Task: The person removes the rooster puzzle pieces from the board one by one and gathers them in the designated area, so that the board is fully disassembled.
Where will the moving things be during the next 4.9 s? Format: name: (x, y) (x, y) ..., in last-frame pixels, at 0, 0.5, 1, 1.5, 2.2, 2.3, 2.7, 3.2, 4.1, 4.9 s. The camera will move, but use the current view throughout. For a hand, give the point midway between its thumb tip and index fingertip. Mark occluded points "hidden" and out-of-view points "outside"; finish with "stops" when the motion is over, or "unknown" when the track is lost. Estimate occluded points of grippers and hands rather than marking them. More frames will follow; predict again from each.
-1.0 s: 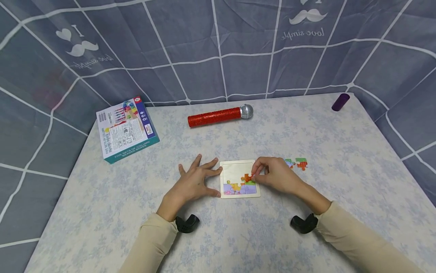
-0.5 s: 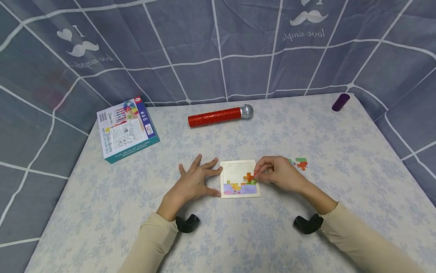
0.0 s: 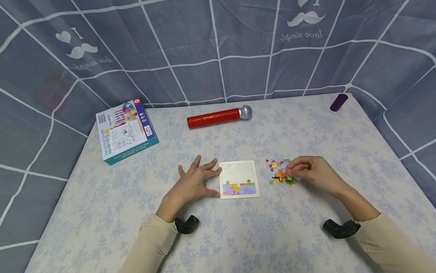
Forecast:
orange and green puzzle piece: (282, 174) (303, 178) stops
purple and pink corner puzzle piece: (228, 190) (228, 190) (228, 190) (228, 190) (228, 190) (228, 190) (228, 190) (228, 189) (243, 193) (278, 196)
right hand: (285, 171) (307, 173) (304, 174) (302, 170) (237, 184) (233, 185) (230, 189) (231, 189) (245, 191) (280, 194)

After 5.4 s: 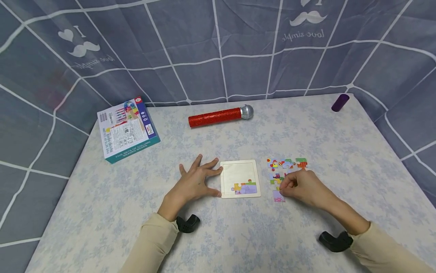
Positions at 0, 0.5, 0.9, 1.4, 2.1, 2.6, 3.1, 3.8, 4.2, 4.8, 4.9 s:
yellow and purple puzzle piece: (238, 188) (238, 188) (238, 188) (239, 188) (239, 189) (264, 186) (292, 194) (294, 194) (294, 195) hidden hidden
right hand: (280, 193) (263, 185) (242, 189) (243, 190) (243, 187) (269, 185) (294, 190) (296, 191) (296, 192) (258, 183) (253, 183)

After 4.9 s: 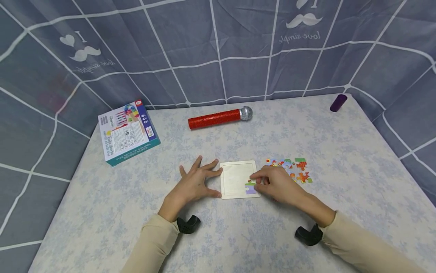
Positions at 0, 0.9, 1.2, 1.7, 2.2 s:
purple and green corner puzzle piece: (251, 188) (251, 188) (254, 189) (291, 190) (311, 194)
right hand: (252, 183) (249, 183) (254, 183) (288, 182) (307, 185)

